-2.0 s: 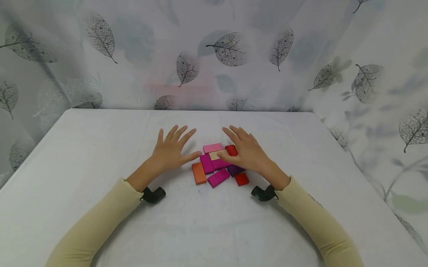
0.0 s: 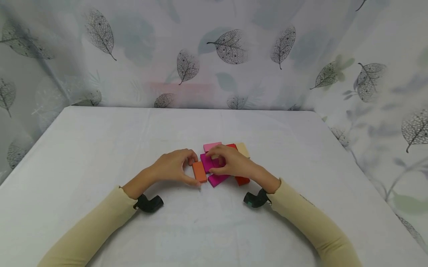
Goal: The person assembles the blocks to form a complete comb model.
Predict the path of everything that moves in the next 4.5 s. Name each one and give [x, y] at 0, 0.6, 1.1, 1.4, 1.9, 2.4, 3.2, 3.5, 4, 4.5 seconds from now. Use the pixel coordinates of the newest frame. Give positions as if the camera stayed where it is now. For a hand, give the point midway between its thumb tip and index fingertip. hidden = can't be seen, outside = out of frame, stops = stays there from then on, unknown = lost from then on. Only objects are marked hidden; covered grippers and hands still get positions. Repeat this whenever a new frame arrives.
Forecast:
magenta block: [207, 163] [206, 163] [206, 163] [206, 162] [206, 158] [206, 155] [203, 152] [202, 151] [200, 150] [197, 150]
left hand: [200, 174] [198, 173] [197, 173] [196, 172] [194, 172] [194, 172] [194, 172] [193, 172] [193, 171] [191, 174]
right hand: [210, 165] [208, 165] [209, 165] [208, 164] [208, 161] [208, 159] [205, 156] [203, 155] [201, 154] [198, 155]

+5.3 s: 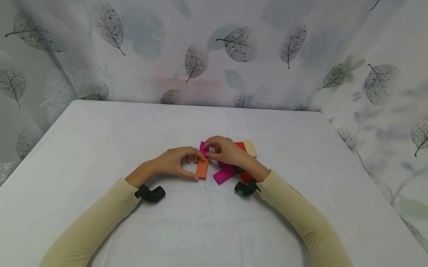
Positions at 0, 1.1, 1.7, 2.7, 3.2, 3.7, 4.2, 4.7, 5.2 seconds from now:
left hand: [202, 170] [205, 167] [204, 162] stops
right hand: [207, 153] [209, 153] [209, 153] [213, 150] [216, 146] [218, 145] [217, 143] stops

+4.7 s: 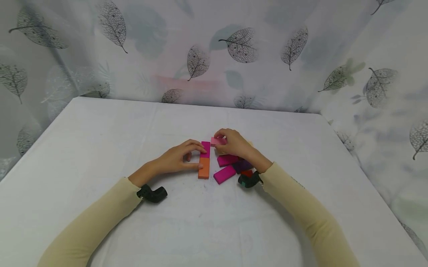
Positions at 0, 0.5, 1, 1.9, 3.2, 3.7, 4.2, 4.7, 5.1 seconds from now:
light pink block: [218, 142] [217, 141] [217, 140] [214, 137] stops
right hand: [216, 142] [215, 142] [214, 140] [212, 136] stops

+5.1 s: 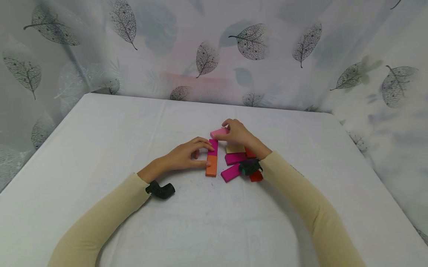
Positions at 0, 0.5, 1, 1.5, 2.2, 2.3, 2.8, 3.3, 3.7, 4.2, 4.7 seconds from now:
left hand: [213, 159] [213, 158] [213, 159] [213, 159] [213, 159] [213, 159] [213, 158] [213, 156] [213, 152] [215, 146] [215, 146]

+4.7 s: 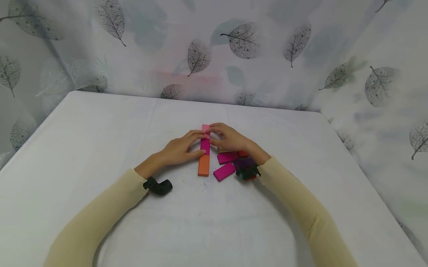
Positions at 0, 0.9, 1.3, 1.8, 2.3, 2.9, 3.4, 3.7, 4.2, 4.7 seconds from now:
magenta block: [228, 157] [228, 157] [228, 157] [228, 157] [228, 157] [225, 159] [222, 161] stops
right hand: [210, 138] [222, 147] [224, 147] [225, 143] [228, 142] [227, 145] stops

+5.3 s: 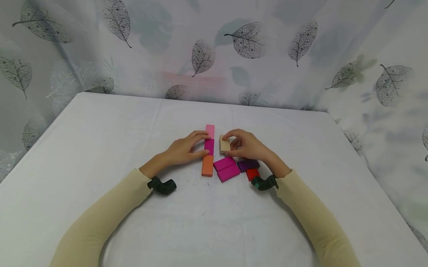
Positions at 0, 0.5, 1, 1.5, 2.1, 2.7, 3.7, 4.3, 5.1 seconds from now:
natural wood block: [225, 145] [223, 145] [221, 151] [220, 156] [217, 161] [216, 167] [212, 176] [209, 183] [208, 187]
right hand: [227, 147] [225, 150] [224, 156] [223, 160] [219, 165] [218, 172] [214, 181] [211, 189] [212, 193]

